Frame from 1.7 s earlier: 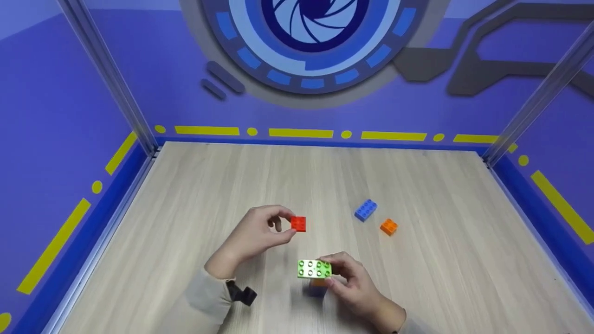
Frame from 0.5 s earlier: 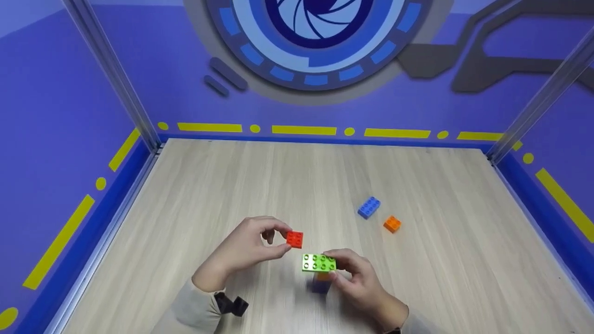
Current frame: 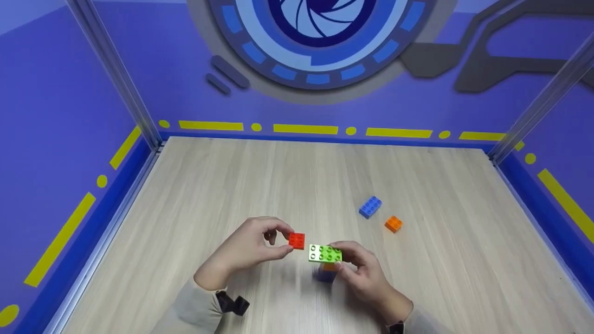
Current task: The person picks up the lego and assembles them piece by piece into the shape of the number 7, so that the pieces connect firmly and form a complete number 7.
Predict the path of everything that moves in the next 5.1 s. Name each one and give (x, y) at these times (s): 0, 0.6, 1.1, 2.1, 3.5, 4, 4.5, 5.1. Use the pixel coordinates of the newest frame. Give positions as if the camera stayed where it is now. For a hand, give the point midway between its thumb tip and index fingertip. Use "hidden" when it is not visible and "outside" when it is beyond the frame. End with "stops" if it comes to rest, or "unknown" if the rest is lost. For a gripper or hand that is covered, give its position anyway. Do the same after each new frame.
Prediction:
red square lego plate: (296, 240) (303, 248) stops
left hand: (297, 246) (304, 253) (311, 254) (317, 258) stops
right hand: (336, 258) (338, 255) (338, 255) (337, 255) (379, 202) (380, 207) (377, 211) (371, 202)

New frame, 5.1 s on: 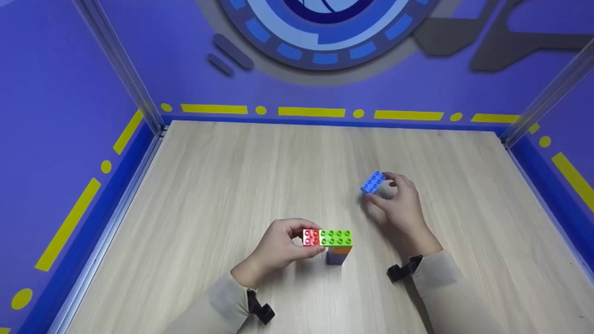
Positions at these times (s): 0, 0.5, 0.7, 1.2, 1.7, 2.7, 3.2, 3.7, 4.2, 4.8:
light blue rectangular lego brick: (373, 183) (369, 187) (366, 190) (362, 190) (355, 190) (327, 218) (321, 232) stops
right hand: (379, 187) (368, 189) (366, 193) (368, 191) (365, 194) (340, 223) (329, 236) stops

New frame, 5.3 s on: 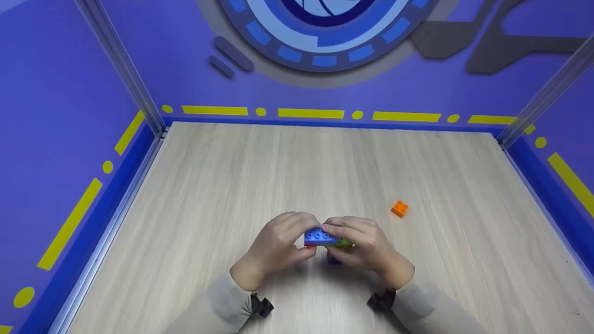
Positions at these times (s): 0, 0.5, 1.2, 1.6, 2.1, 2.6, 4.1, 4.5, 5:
blue and orange lego tower with green plate: (336, 250) (335, 250) (336, 250) (337, 249) (339, 247) (335, 235) stops
light blue rectangular lego brick: (321, 237) (322, 238) (320, 237) (321, 233) (319, 232) (315, 221) stops
orange square lego brick: (399, 209) (399, 209) (399, 209) (399, 209) (399, 209) (399, 209) (393, 203) (387, 197) (380, 191)
left hand: (321, 238) (322, 238) (321, 239) (321, 238) (320, 237) (315, 227) stops
right hand: (326, 238) (326, 238) (324, 238) (327, 239) (358, 217) (409, 194) (399, 208) (393, 203) (386, 197)

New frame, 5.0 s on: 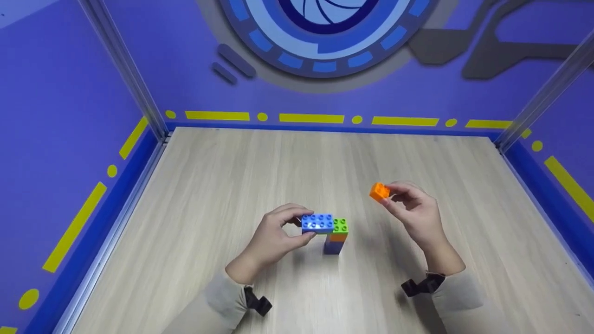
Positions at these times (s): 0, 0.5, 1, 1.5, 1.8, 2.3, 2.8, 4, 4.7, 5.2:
light blue rectangular lego brick: (317, 224) (317, 224) (317, 223) (317, 224) (318, 223) (318, 223) (317, 223) (317, 224) (317, 216) (316, 209)
orange square lego brick: (380, 192) (359, 203) (345, 217) (342, 222) (342, 221) (341, 221) (342, 222) (342, 222) (340, 214) (340, 209)
left hand: (318, 227) (317, 228) (318, 228) (318, 228) (319, 227) (319, 227) (319, 228) (318, 231) (312, 219) (308, 216)
right hand: (386, 199) (367, 210) (354, 222) (345, 225) (345, 224) (343, 225) (342, 225) (343, 226) (343, 223) (344, 221)

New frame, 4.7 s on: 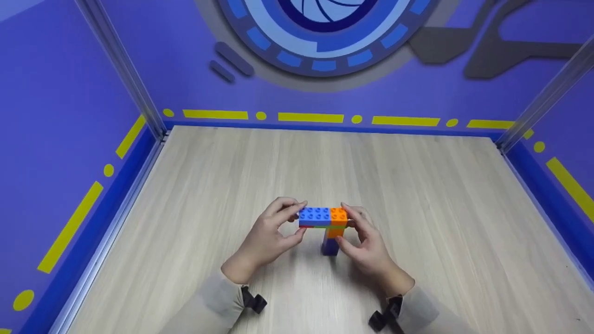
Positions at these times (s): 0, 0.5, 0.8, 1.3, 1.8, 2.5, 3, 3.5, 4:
red square lego plate: (304, 228) (306, 220) (306, 214) (307, 201) (308, 198) (309, 195) (309, 198) (308, 200) (307, 203)
blue and orange lego tower with green plate: (332, 238) (332, 234) (332, 231) (333, 226) (334, 222) (334, 219) (333, 221) (332, 222) (331, 225)
light blue rectangular lego brick: (315, 217) (314, 210) (314, 205) (315, 194) (316, 190) (316, 188) (316, 191) (314, 194) (313, 197)
orange square lego brick: (338, 216) (338, 211) (337, 207) (336, 196) (337, 192) (336, 190) (334, 192) (332, 195) (331, 199)
left hand: (310, 221) (306, 218) (307, 214) (307, 201) (308, 198) (310, 196) (309, 198) stops

